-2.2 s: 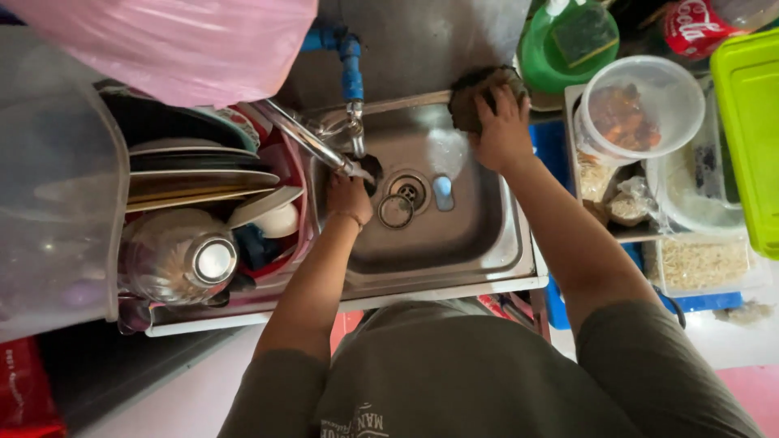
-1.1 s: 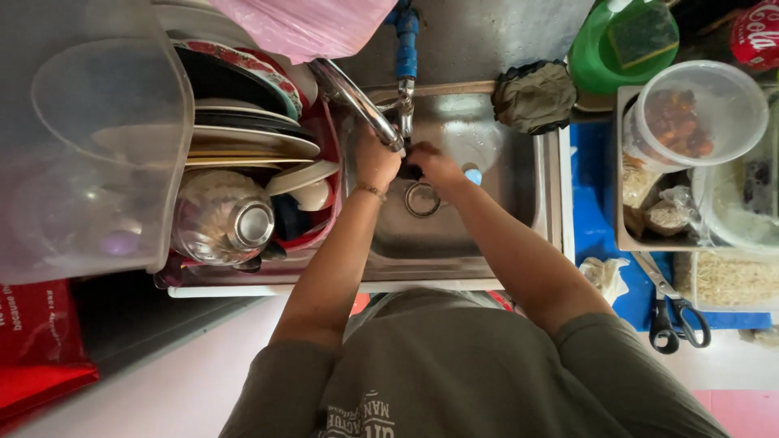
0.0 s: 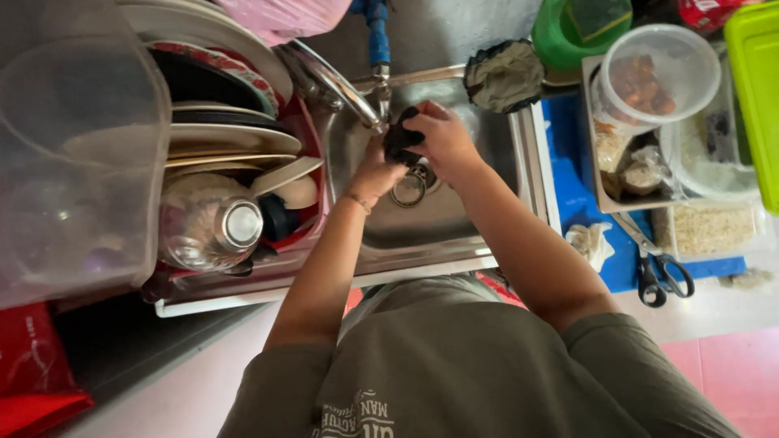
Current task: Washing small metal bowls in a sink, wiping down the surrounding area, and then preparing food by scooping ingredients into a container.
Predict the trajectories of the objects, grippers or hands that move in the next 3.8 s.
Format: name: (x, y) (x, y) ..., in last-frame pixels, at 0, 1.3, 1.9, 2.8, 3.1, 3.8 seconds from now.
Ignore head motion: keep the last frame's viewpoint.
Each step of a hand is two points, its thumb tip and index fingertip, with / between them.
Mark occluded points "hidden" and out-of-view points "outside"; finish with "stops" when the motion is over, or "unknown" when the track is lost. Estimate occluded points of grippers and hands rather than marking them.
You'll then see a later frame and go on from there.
black cloth: (403, 137) (450, 175) (443, 181) (491, 89) (515, 71) (512, 76)
left hand: (406, 165)/(398, 138) (467, 165)/(467, 153) (464, 170)/(443, 184) (495, 114)/(483, 80) (518, 102)/(510, 63) (371, 147)/(358, 125)
right hand: (404, 120)/(410, 118) (424, 183)/(434, 183) (417, 205)/(423, 206) (456, 187)/(463, 167) (454, 200)/(459, 179) (406, 188)/(403, 195)

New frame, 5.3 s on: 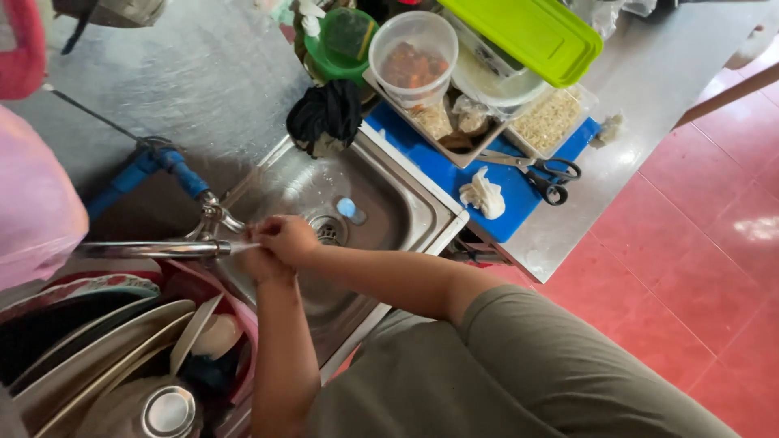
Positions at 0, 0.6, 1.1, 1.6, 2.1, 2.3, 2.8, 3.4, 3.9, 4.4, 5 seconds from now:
round metal sink strainer: hidden (322, 224) (331, 244) stops
lime green rectangular lid: (529, 30) (529, 30) (529, 30) (508, 10) (539, 11) (532, 13) (433, 79) (501, 56) (516, 24) (524, 35) (524, 35)
clear container of purple food: hidden hidden hidden hidden outside outside outside outside (730, 115) (700, 144) (696, 156)
clear rectangular container lid: hidden hidden hidden hidden hidden (549, 14) (497, 7) outside (657, 144) (623, 167) (617, 177)
left hand: (257, 218)/(254, 210) (246, 227)/(237, 227) (459, 147)/(459, 113) (550, 96)/(553, 75) (542, 83)/(540, 84) (540, 104)/(532, 101) (450, 191)/(448, 194) (492, 161)/(492, 157) (523, 105)/(521, 93) (584, 205)/(591, 188) (561, 224)/(569, 211)
right hand: (252, 236)/(259, 231) (301, 251)/(310, 251) (432, 245)/(421, 222) (575, 215)/(562, 198) (568, 154)/(559, 141) (547, 95)/(573, 51) (489, 68)/outside (613, 65)/outside (627, 195)/(683, 146) (590, 206)/(639, 177) (591, 230)/(609, 189)

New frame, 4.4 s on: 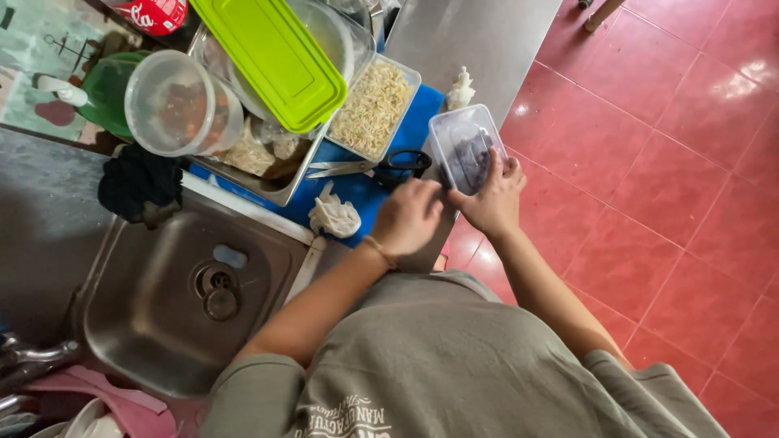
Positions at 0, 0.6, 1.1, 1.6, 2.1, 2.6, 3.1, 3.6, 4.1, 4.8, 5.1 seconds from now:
clear container of purple food: (469, 152) (470, 164) (471, 166) (475, 162) (475, 163) (491, 163) (495, 175) (508, 175) (520, 199) (534, 185) (642, 132)
clear rectangular container lid: (469, 147) (466, 160) (467, 163) (472, 159) (474, 146) (489, 157) (495, 174) (512, 172) (530, 182) (466, 95) (544, 95)
left hand: (436, 202)/(437, 184) (433, 219)/(434, 205) (433, 189)/(439, 143) (432, 178)/(436, 145) (438, 163)/(434, 158) (455, 176)/(444, 167) (460, 204)/(452, 195) (470, 211)/(467, 213) (495, 210)/(487, 203) (413, 104)/(414, 107) (498, 95)/(498, 100)
right hand: (449, 197)/(493, 150) (460, 219)/(464, 173) (454, 224)/(460, 178) (471, 206)/(531, 162) (494, 191)/(512, 161) (521, 180)/(516, 175) (535, 187)/(521, 190) (551, 179)/(535, 188) (556, 183)/(541, 190) (585, 186)/(575, 160) (693, 135)/(677, 103)

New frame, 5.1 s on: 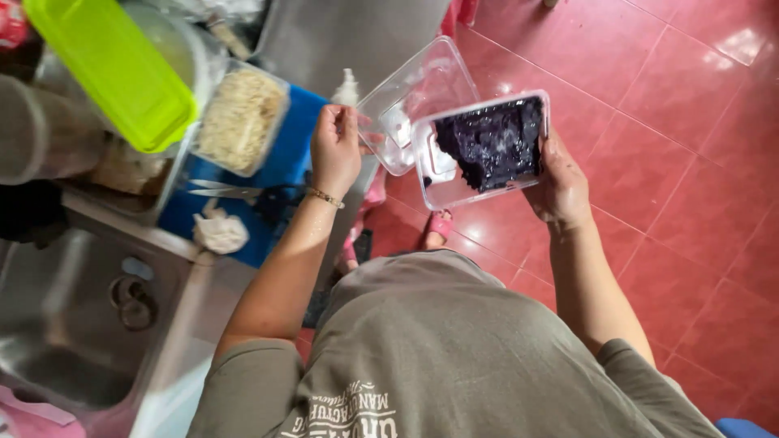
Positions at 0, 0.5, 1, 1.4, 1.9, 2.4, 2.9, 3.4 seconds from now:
clear container of purple food: (482, 150) (544, 91) (495, 3) outside (404, 0) outside outside outside
clear rectangular container lid: (414, 103) (455, 36) outside outside outside outside (329, 2) (329, 2)
left hand: (345, 110)/(351, 114) (389, 53)/(393, 56) outside outside (390, 31)/(384, 32) outside/(309, 2) (299, 31)/(285, 27) (327, 161)/(313, 161)
right hand: (545, 148)/(535, 113) (614, 92)/(606, 56) outside outside outside outside outside (462, 4)/(469, 16)

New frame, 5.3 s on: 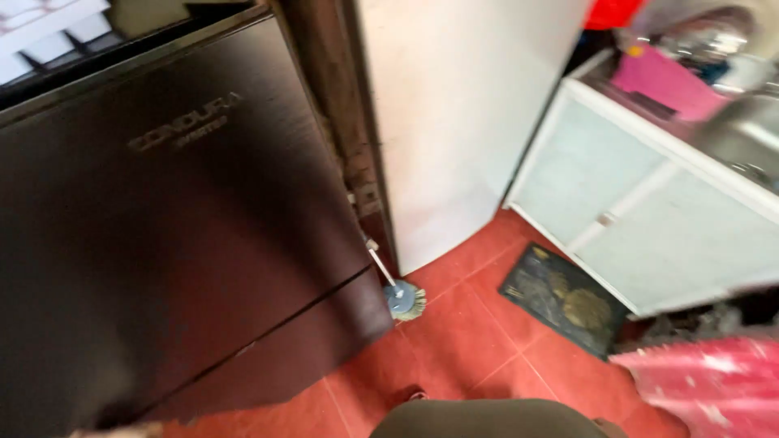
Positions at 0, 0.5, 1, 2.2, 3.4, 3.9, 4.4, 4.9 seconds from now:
dark refrigerator door: (183, 207) (183, 207) (197, 246) (489, 327) (529, 305) (514, 322) (500, 360) (461, 363)

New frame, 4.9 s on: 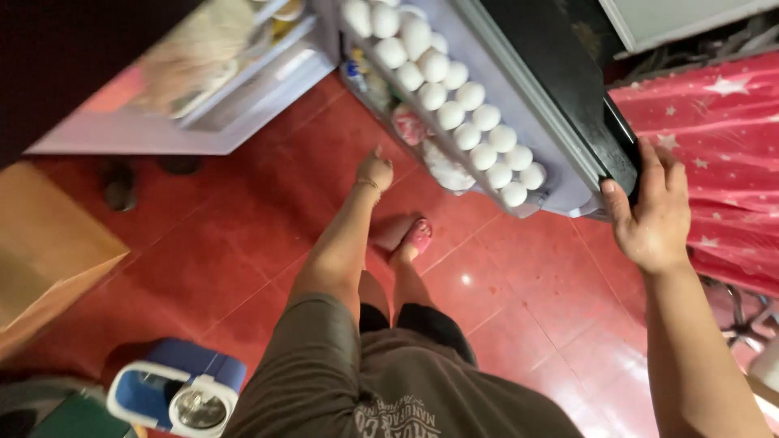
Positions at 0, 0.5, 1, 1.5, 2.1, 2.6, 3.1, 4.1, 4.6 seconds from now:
dark refrigerator door: (517, 97) (531, 81) (535, 84) (534, 85) (534, 84) (534, 83) (533, 84) (550, 88) (551, 86)
small cream-colored plastic cup: hidden hidden hidden hidden (416, 140) (405, 139) (401, 153) stops
left hand: (387, 157)/(377, 146) (397, 131)/(401, 126) (409, 126)/(406, 124) (416, 121)/(412, 122) (417, 126)/(407, 122) (406, 128)/(402, 135) (398, 137)/(396, 138) (396, 137)/(401, 141) (397, 152)/(400, 154)
right hand: (609, 184)/(647, 141) (637, 157)/(673, 107) (637, 155)/(673, 105) (637, 155)/(673, 105) (634, 156)/(670, 107) (632, 155)/(670, 106) (629, 151)/(667, 103) (638, 150)/(657, 103) (638, 150)/(661, 103)

